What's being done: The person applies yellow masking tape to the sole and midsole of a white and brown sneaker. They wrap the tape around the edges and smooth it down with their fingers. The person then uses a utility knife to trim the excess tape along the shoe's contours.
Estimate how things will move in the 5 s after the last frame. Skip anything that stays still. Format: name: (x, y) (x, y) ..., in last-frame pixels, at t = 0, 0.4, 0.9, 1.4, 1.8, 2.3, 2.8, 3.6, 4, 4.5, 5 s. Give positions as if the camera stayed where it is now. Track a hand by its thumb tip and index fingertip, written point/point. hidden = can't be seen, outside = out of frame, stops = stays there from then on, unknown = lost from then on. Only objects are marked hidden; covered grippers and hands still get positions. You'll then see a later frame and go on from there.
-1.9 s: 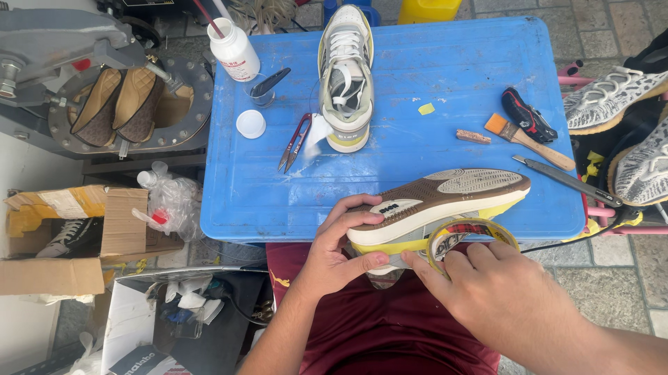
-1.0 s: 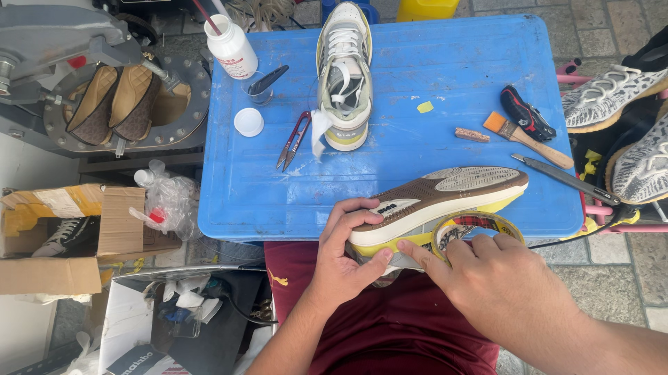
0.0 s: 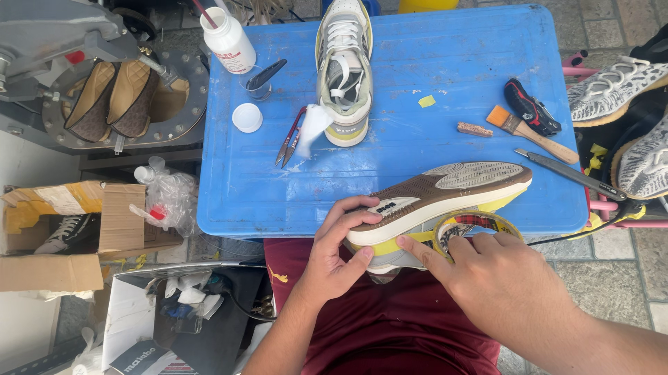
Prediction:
roll of yellow masking tape: (477, 242) (470, 239) (483, 245) (490, 231) (489, 228) (497, 228) (499, 227) (503, 223) (501, 220) (497, 221) (495, 217)
left hand: (370, 249)/(377, 218) (373, 241)/(373, 210) (403, 252)/(401, 222) (395, 246)/(393, 218) (396, 244)/(391, 216) (397, 245)/(392, 217) (397, 245)/(390, 217) (394, 243)/(387, 216) (400, 241)/(387, 211) (394, 239)/(389, 208) (389, 232)/(387, 208)
right hand: (459, 270)/(414, 237) (450, 268)/(408, 231) (455, 295)/(428, 248) (473, 274)/(427, 244) (465, 267)/(421, 235) (472, 269)/(424, 235) (470, 265)/(423, 233) (461, 257)/(415, 223) (470, 262)/(425, 221) (465, 261)/(420, 226) (462, 257)/(414, 218)

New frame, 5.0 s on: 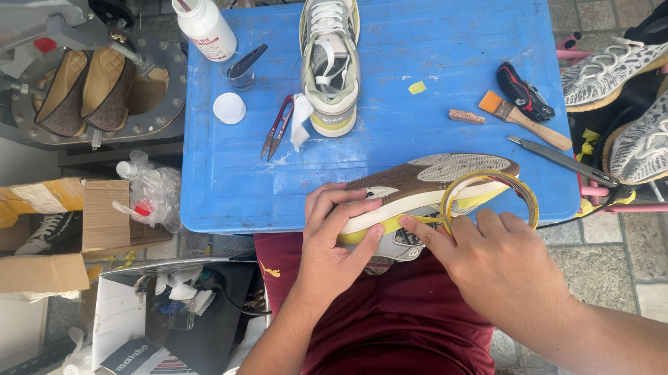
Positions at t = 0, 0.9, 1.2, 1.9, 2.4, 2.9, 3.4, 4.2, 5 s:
white and grey sneaker with brown sole: (423, 200) (421, 198) (419, 204) (410, 206) (416, 207) (417, 203) stops
roll of yellow masking tape: (488, 209) (486, 219) (487, 221) (483, 223) (488, 226) (479, 231) (500, 229) stops
left hand: (380, 228)/(377, 203) (380, 224)/(371, 201) (372, 243)/(364, 210) (321, 303)/(307, 260) (347, 291)/(335, 245) (395, 213)/(382, 173) (399, 239)/(396, 202) (396, 231)/(393, 202) (398, 227)/(392, 200)
right hand: (455, 252)/(405, 213) (452, 252)/(410, 213) (452, 251)/(410, 209) (432, 251)/(408, 218) (436, 253)/(407, 212) (429, 263)/(403, 217) (472, 265)/(432, 229) (460, 262)/(421, 222) (453, 258)/(418, 218)

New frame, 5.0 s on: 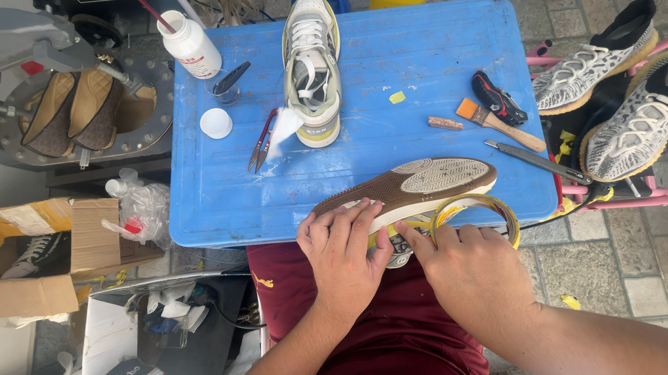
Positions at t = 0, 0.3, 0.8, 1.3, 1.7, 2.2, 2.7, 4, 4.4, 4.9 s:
roll of yellow masking tape: (475, 227) (472, 228) (472, 222) (483, 216) (485, 215) (485, 219) (485, 224) (504, 211) (506, 206) (508, 206)
left hand: (382, 230)/(375, 204) (387, 225)/(375, 202) (387, 222)/(376, 196) (386, 222)/(374, 198) (386, 222)/(374, 198) (385, 223)/(375, 197) (409, 219)/(403, 188) (405, 214)/(398, 189) (404, 214)/(397, 189) (410, 211)/(399, 189)
right hand: (436, 258)/(401, 220) (434, 259)/(402, 222) (444, 263)/(413, 225) (457, 256)/(416, 219) (452, 251)/(414, 217) (455, 247)/(415, 214) (442, 256)/(416, 217) (482, 247)/(440, 212) (481, 244)/(438, 210) (470, 240)/(434, 205)

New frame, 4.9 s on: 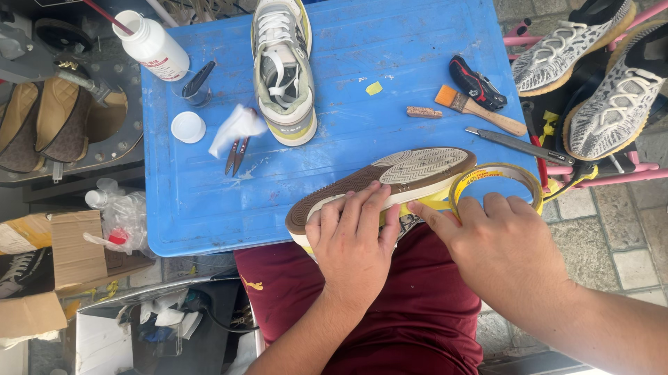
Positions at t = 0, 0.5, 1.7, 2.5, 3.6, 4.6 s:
roll of yellow masking tape: (496, 196) (495, 194) (496, 193) (500, 196) (495, 196) (482, 104)
left hand: (396, 207)/(382, 185) (407, 205)/(397, 177) (421, 199)/(420, 170) (448, 198)/(449, 185) (446, 198)/(448, 187) (423, 191)/(436, 148)
right hand: (458, 233)/(420, 199) (467, 232)/(429, 199) (460, 224)/(466, 209) (464, 223)/(475, 216) (460, 222)/(477, 239) (432, 206)/(451, 190)

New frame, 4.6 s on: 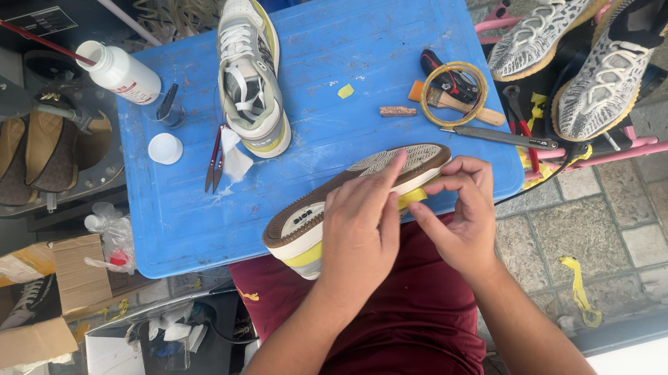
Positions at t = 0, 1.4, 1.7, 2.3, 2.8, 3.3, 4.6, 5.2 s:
white and grey sneaker with brown sole: (355, 203) (354, 204) (351, 212) (348, 219) (346, 221) (323, 202) (304, 203) (304, 199)
dark grey utility knife: (499, 136) (499, 136) (499, 136) (499, 136) (499, 136) (499, 136) (491, 145) (476, 151)
left hand: (395, 196)/(401, 152) (387, 201)/(394, 171) (382, 204)/(381, 166) (300, 248)/(293, 211) (284, 266)/(278, 221) (227, 253)/(240, 207) (279, 251)/(237, 241) (273, 234)/(243, 210)
right hand: (412, 208)/(429, 190) (420, 191)/(438, 179) (399, 199)/(412, 177) (402, 193)/(406, 182) (403, 193)/(398, 160) (382, 155)/(373, 134) (492, 158)/(497, 137) (464, 165)/(465, 163)

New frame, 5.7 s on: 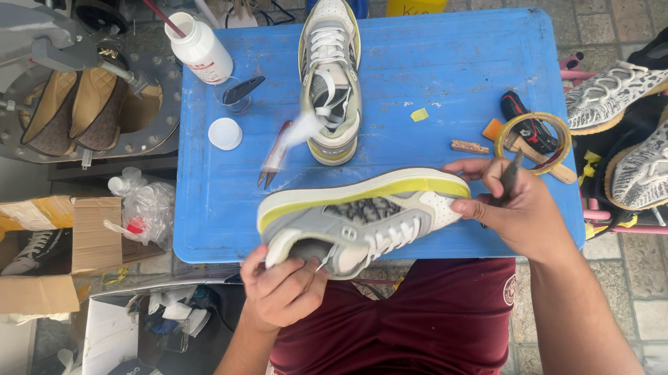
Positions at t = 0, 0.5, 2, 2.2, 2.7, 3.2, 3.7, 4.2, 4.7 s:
dark grey utility knife: (508, 181) (501, 193) (458, 222) (459, 221) (459, 223) (462, 220) (466, 219) (476, 218) (481, 216)
left hand: (317, 266)/(323, 280) (334, 283)/(320, 275) (412, 236)/(399, 194) stops
right hand: (458, 204)/(500, 195) (449, 212)/(496, 208) (441, 231)/(435, 208) (442, 232)/(433, 209) (441, 232)/(432, 209) (441, 229)/(435, 206) (448, 227)/(441, 204) (448, 226)/(445, 205) (453, 224)/(450, 203)

